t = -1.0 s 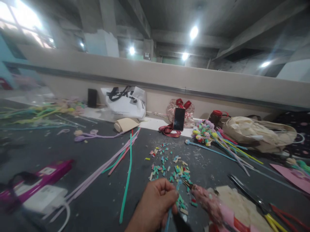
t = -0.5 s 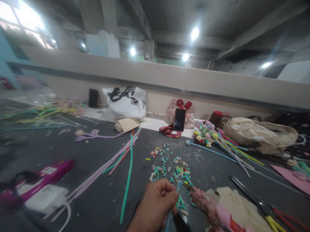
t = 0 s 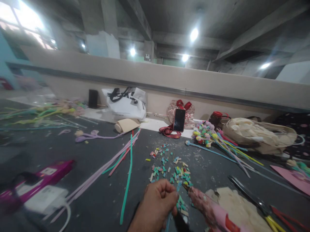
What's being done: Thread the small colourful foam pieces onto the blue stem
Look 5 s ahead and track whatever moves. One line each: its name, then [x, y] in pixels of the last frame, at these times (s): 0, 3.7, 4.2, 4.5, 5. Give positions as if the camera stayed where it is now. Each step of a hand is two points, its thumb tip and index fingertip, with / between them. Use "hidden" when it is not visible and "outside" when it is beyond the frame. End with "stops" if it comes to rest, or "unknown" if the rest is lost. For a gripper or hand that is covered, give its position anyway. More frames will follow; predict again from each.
blue pipe-cleaner stem: [170, 215] [155, 203] [138, 189] [136, 184] [149, 188]
pink hot glue gun: [216, 213] hidden [230, 219] stops
left hand: [177, 194]/[176, 197] [168, 175]/[166, 183] [145, 163]/[146, 168] [142, 161]/[142, 165] [158, 167]/[156, 176]

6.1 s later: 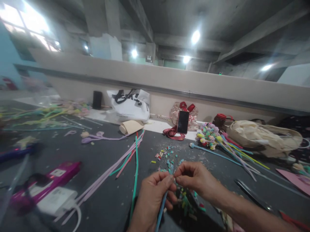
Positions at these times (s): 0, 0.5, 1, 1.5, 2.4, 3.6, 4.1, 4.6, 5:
blue pipe-cleaner stem: [164, 202] [163, 201] [165, 202] [166, 200] [165, 208] [186, 201] [185, 201] [185, 198] [168, 214]
left hand: [173, 175]/[173, 181] [171, 175]/[172, 188] [175, 177]/[173, 185] [176, 177]/[175, 195] [179, 183]/[175, 193] [186, 202]/[183, 212] [186, 204]/[183, 211] [186, 200]/[183, 210] [185, 199]/[184, 212]
right hand: [176, 182]/[176, 182] [191, 184]/[182, 177] [177, 184]/[179, 187] [179, 187]/[179, 188] [186, 182]/[186, 186] [195, 195]/[196, 203] [195, 197]/[196, 204] [201, 188]/[191, 188] [197, 199]/[188, 187]

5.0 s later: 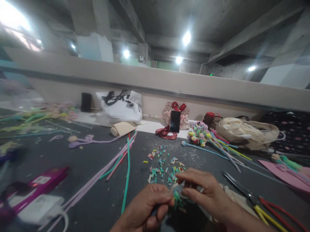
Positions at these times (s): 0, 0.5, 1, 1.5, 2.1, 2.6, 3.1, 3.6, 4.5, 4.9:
blue pipe-cleaner stem: [156, 209] [156, 208] [155, 205] [153, 206] [156, 199] [156, 200] [148, 195] [139, 185] [139, 183] [146, 188]
small pale foam piece: hidden hidden hidden hidden hidden hidden hidden hidden [154, 154] [167, 161]
left hand: [173, 193]/[172, 206] [172, 193]/[172, 205] [171, 189]/[170, 201] [169, 183]/[164, 189] [164, 176]/[166, 183] [166, 176]/[166, 183] [158, 170]/[156, 181] [146, 165]/[146, 171] [146, 165]/[145, 172] [153, 166]/[153, 177]
right hand: [184, 193]/[175, 182] [182, 197]/[171, 184] [182, 195]/[175, 170] [197, 179]/[195, 183] [192, 189]/[189, 192] [188, 179]/[184, 181] [184, 186]/[181, 188] [175, 165]/[171, 166] [157, 154]/[157, 154] [170, 166]/[167, 167]

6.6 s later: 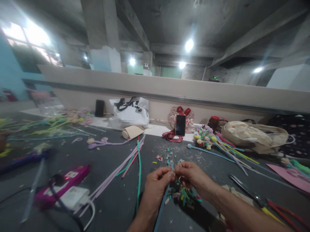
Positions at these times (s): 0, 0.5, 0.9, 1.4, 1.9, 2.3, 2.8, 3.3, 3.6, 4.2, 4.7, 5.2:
blue pipe-cleaner stem: [165, 193] [160, 192] [161, 187] [161, 182] [156, 190] [158, 191] [158, 192] [161, 191] [161, 193] [164, 195] stops
small pale foam piece: [175, 170] [179, 169] [170, 166] hidden hidden hidden [166, 171] [169, 171] [170, 172] [174, 177] [173, 174] hidden
left hand: [174, 172]/[174, 173] [169, 168]/[168, 172] [167, 168]/[167, 168] [163, 168]/[164, 169] [164, 166]/[163, 168] [166, 167]/[164, 169] [166, 167]/[165, 168] [169, 168]/[168, 173] [169, 169]/[169, 178] [174, 175]/[172, 184] [172, 175]/[172, 179] [177, 180]/[179, 185]
right hand: [175, 171]/[178, 176] [179, 169]/[181, 174] [170, 163]/[170, 171] [164, 168]/[169, 178] [179, 173]/[175, 174] [175, 174]/[168, 169] [167, 175]/[169, 179] [170, 172]/[171, 175] [170, 173]/[171, 176] [175, 178]/[176, 181] [175, 178]/[174, 179] [189, 171]/[189, 174]

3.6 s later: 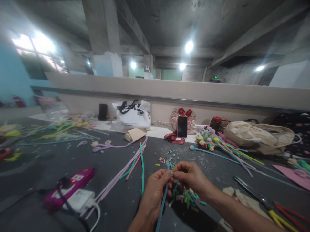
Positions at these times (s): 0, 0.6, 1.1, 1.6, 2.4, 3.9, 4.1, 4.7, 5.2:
blue pipe-cleaner stem: [165, 195] [168, 197] [167, 197] [169, 198] [180, 196] [185, 189] [185, 189] [185, 190] [182, 185]
small pale foam piece: [172, 174] [176, 179] [175, 176] hidden hidden hidden hidden hidden hidden
left hand: [172, 171]/[171, 180] [176, 176]/[175, 186] [175, 177]/[175, 181] [180, 182]/[182, 187] [186, 190]/[188, 200] [186, 188]/[185, 199] [185, 189]/[184, 200] [185, 188]/[184, 199] [181, 184]/[181, 194]
right hand: [173, 175]/[174, 178] [178, 179]/[179, 183] [178, 179]/[177, 181] [192, 173]/[191, 176] [191, 184]/[190, 187] [193, 184]/[193, 189] [193, 186]/[192, 191] [191, 186]/[190, 191] [196, 178]/[187, 175]

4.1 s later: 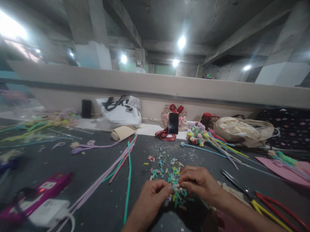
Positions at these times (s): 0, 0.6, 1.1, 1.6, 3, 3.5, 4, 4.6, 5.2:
blue pipe-cleaner stem: [172, 189] [172, 190] [169, 186] [168, 184] [170, 183] [172, 186] [172, 187] [156, 194] [159, 194]
left hand: [173, 189]/[171, 201] [172, 188]/[172, 199] [167, 185]/[168, 195] [166, 184]/[167, 192] [172, 183]/[168, 195] [172, 185]/[170, 198] [172, 185]/[170, 198] [160, 175]/[163, 178] [163, 175]/[167, 177]
right hand: [181, 185]/[180, 191] [179, 186]/[178, 191] [184, 178]/[175, 174] [174, 188]/[167, 174] [176, 172]/[170, 179] [174, 178]/[172, 185] [173, 178]/[172, 187] [170, 185]/[172, 190] [157, 184]/[160, 198]

